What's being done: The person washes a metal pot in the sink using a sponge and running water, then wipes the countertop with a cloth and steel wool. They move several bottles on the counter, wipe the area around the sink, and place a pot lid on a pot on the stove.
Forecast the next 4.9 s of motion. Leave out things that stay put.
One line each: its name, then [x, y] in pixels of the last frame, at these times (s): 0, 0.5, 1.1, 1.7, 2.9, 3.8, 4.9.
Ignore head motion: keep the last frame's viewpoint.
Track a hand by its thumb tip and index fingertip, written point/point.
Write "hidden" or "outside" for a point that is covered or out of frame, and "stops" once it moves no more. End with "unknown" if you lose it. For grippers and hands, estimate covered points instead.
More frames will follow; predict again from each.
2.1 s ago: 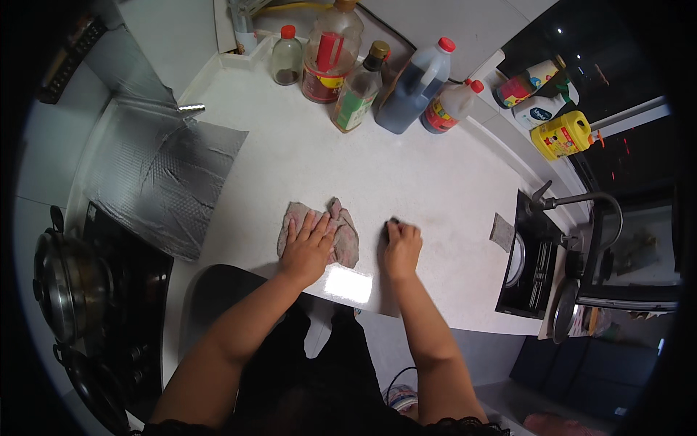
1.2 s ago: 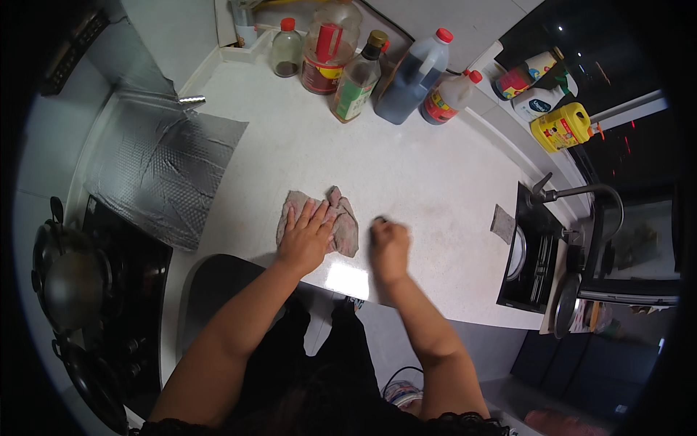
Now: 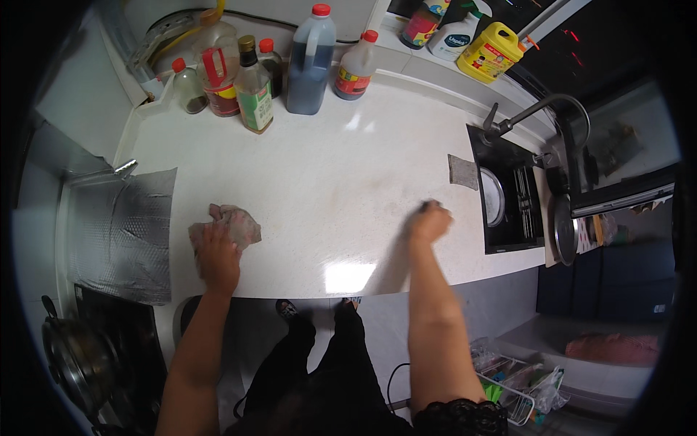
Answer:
gray-pink cleaning cloth: [227, 230] [236, 206] [313, 149] [321, 148] [262, 244] [314, 287] [428, 212]
steel wool scrubber: [426, 208] [450, 239] [441, 225] [439, 219] [445, 218] [456, 226] [487, 244]
left hand: [232, 246]/[223, 227] [250, 207]/[228, 192] [329, 153]/[311, 134] [330, 158]/[319, 136] [276, 256]/[254, 234] [331, 301]/[340, 280] [448, 228]/[434, 197]
right hand: [429, 202]/[429, 209] [455, 241]/[456, 234] [441, 233]/[439, 222] [439, 226]/[437, 215] [444, 223]/[443, 213] [459, 231]/[458, 222] [492, 247]/[492, 239]

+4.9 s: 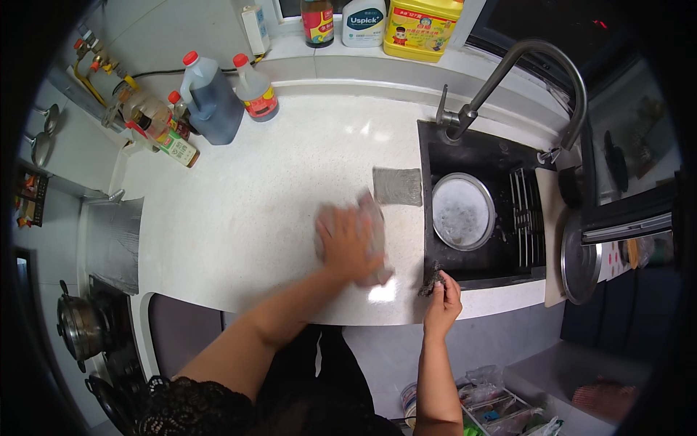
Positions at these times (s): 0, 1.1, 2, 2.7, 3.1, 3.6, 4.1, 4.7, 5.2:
gray-pink cleaning cloth: [354, 234] [312, 156] [340, 213] [301, 223] [293, 234] [396, 181] [411, 110] [415, 268] [406, 285]
steel wool scrubber: [432, 279] [378, 270] [378, 270] [378, 270] [378, 270] [378, 270] [378, 270] [362, 295] [312, 263]
gray rectangular sponge pad: [397, 185] [408, 195] [403, 225] [385, 233] [365, 277] [359, 258] [347, 241] [315, 223] [315, 223]
left hand: [381, 254]/[364, 215] [328, 172]/[320, 147] [347, 236]/[350, 204] [307, 239]/[308, 212] [300, 242]/[294, 218] [381, 192]/[385, 180] [373, 276]/[379, 250] [356, 309]/[364, 295] [305, 274]/[317, 257]
right hand: [438, 284]/[439, 273] [404, 221]/[403, 206] [395, 245]/[407, 222] [388, 249]/[400, 220] [377, 311]/[364, 299] [385, 228]/[390, 200] [396, 135]/[410, 118] [415, 289]/[417, 279] [382, 314]/[389, 291]

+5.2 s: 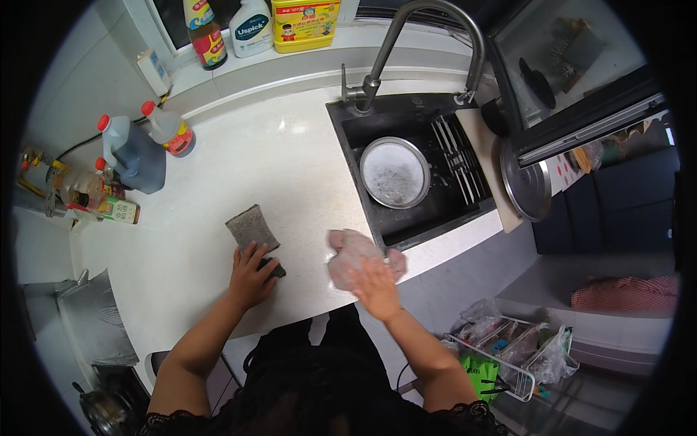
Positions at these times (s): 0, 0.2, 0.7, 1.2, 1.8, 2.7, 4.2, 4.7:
gray-pink cleaning cloth: [363, 258] [438, 239] [321, 271] [346, 217] [329, 239] [338, 251] stops
steel wool scrubber: [273, 268] [275, 267] [279, 261] [287, 269] [275, 273] stops
red-capped vinegar bottle with red label: [171, 131] [171, 131] [171, 131] [171, 131] [171, 131] [171, 131] [185, 52] [178, 52]
large soy sauce jug: [134, 156] [134, 156] [134, 156] [134, 156] [134, 156] [134, 156] [134, 156] [131, 141]
left hand: [272, 281]/[275, 262] [275, 280]/[279, 261] [282, 277]/[287, 264] [289, 278]/[290, 260] [332, 265]/[330, 245] [216, 187]/[208, 175] [185, 155]/[168, 143] [141, 166]/[125, 160]
right hand: [354, 290]/[351, 268] [429, 257]/[435, 238] [319, 307]/[304, 291] [351, 247]/[350, 232] [344, 263]/[336, 249] [227, 189]/[228, 170] [184, 41]/[194, 40] [122, 156]/[129, 157]

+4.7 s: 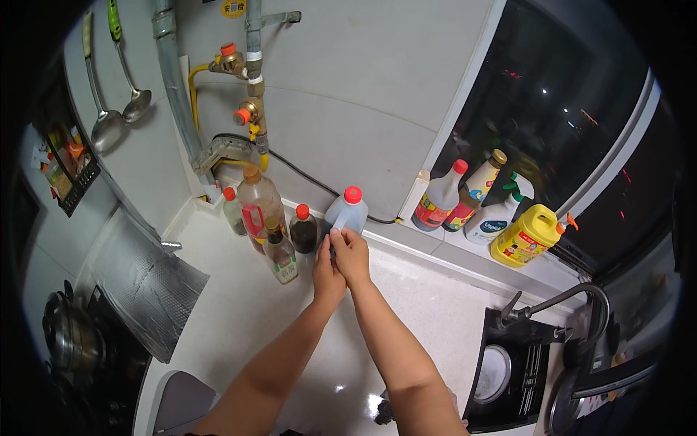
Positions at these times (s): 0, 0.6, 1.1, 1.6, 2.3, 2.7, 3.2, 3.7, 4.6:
large soy sauce jug: [344, 223] [389, 280] [453, 299] [436, 262] [407, 252] [408, 253] [388, 244] stops
glass bottle with green label and gold cap: [280, 254] [280, 254] [280, 254] [280, 254] [278, 248] [337, 246] [351, 228] [365, 233] [365, 233]
large oil bottle with red handle: [260, 207] [260, 207] [260, 207] [260, 207] [260, 207] [260, 207] [260, 207] [262, 209] [297, 207]
small dark bottle with red cap: [304, 230] [304, 230] [304, 230] [304, 230] [304, 230] [304, 230] [304, 230] [304, 230] [328, 230]
left hand: [342, 257]/[328, 234] [399, 312]/[403, 290] [444, 335]/[446, 310] [398, 328]/[391, 304] [295, 265]/[262, 252] [349, 265]/[325, 253] [353, 256]/[335, 234] [279, 240]/[243, 220] [306, 237]/[279, 206]
right hand: [332, 232]/[332, 235] [407, 282]/[408, 281] [467, 299]/[466, 299] [452, 251]/[455, 250] [425, 249]/[435, 236] [430, 252]/[434, 243] [408, 244]/[411, 240] [412, 280]/[429, 261] [410, 268]/[430, 245]

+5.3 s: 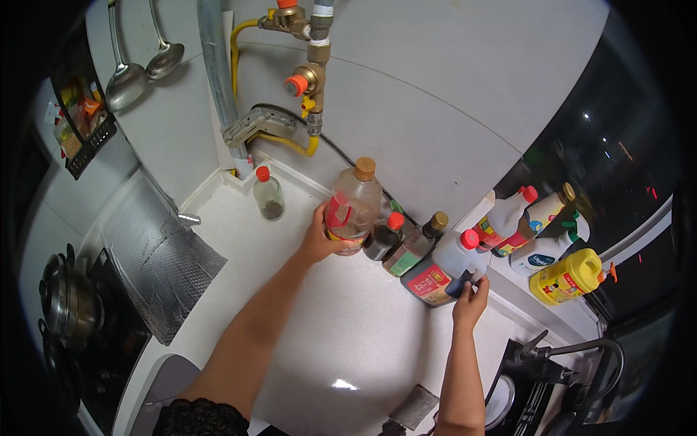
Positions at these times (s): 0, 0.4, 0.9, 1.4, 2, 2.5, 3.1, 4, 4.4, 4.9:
gray-pink cleaning cloth: [444, 433] [444, 433] [444, 433] [444, 433] [444, 433] outside outside [442, 428] [312, 360] [266, 266]
gray rectangular sponge pad: [414, 407] [414, 407] [414, 407] [414, 407] [414, 407] [414, 407] [420, 402] [339, 377] stops
small clear spice bottle with red cap: [268, 194] [268, 194] [269, 191] [311, 207] stops
left hand: [350, 243]/[332, 201] [348, 243]/[327, 198] [280, 203]/[246, 195] [321, 228]/[302, 198] [338, 244]/[319, 225] [338, 251]/[316, 230] [410, 421]/[416, 409] [295, 412]/[289, 392] [257, 363]/[252, 339] [247, 306]/[241, 283]
right hand: [468, 283]/[477, 273] [455, 297]/[481, 282] [410, 344]/[441, 327] [410, 347]/[439, 329] [431, 314]/[457, 308] [437, 310]/[465, 306] [444, 431]/[460, 421] [445, 419]/[446, 412] [329, 357]/[328, 343] [268, 276]/[267, 258]

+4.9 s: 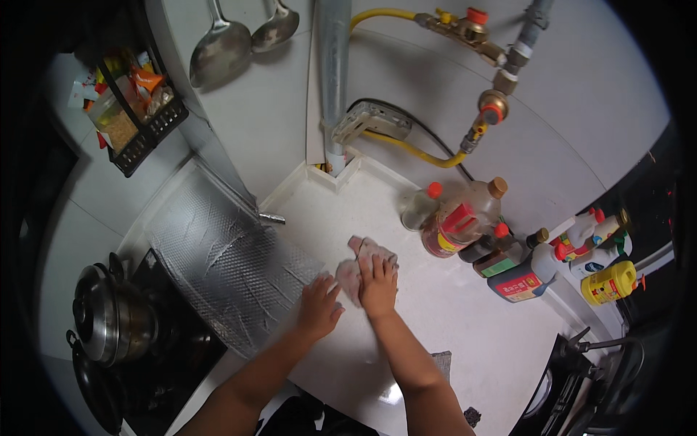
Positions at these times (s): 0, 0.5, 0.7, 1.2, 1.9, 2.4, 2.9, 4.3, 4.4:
gray-pink cleaning cloth: [365, 268] [382, 196] [366, 222] [368, 201] [371, 172] [366, 160] [336, 238] [373, 193] [368, 200]
left hand: [341, 310]/[337, 286] [321, 292]/[308, 268] [319, 290]/[306, 268] [317, 280]/[309, 268] [313, 280]/[308, 274] [314, 282]/[309, 275] [313, 281]/[309, 275] [326, 291]/[312, 271] [324, 290]/[310, 270]
right hand: [362, 278]/[363, 259] [375, 201]/[389, 187] [363, 234]/[367, 221] [346, 219]/[348, 212] [355, 182]/[361, 166] [360, 165]/[367, 161] [346, 258]/[331, 248] [371, 205]/[372, 188] [359, 218]/[364, 202]

